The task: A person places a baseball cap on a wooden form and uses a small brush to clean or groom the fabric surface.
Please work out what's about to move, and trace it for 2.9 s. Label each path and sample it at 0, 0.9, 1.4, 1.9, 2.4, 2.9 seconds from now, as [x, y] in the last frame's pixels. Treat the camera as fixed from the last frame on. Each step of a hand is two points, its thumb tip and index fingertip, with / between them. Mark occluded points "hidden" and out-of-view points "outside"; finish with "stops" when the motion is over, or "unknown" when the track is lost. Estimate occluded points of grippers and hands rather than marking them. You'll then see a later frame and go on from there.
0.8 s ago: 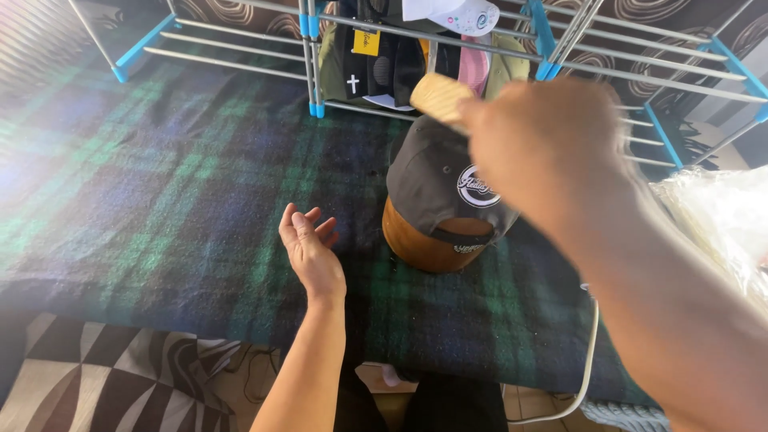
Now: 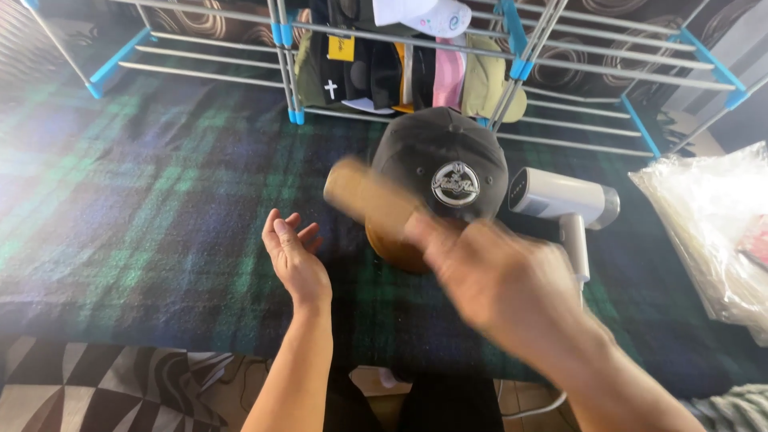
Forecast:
wooden-handled brush: [394, 212] [546, 208] [426, 244] [529, 236] [518, 192] [526, 262]
left hand: [276, 227]/[278, 212] [281, 226]/[279, 213] [282, 222]/[283, 208] [288, 225]/[289, 211] [288, 222]/[292, 211] [311, 216]/[320, 213]
right hand: [442, 257]/[416, 220] [547, 245]/[558, 217] [461, 287]/[454, 268] [531, 278]/[544, 252] [526, 218]/[526, 224] [547, 259]/[549, 264]

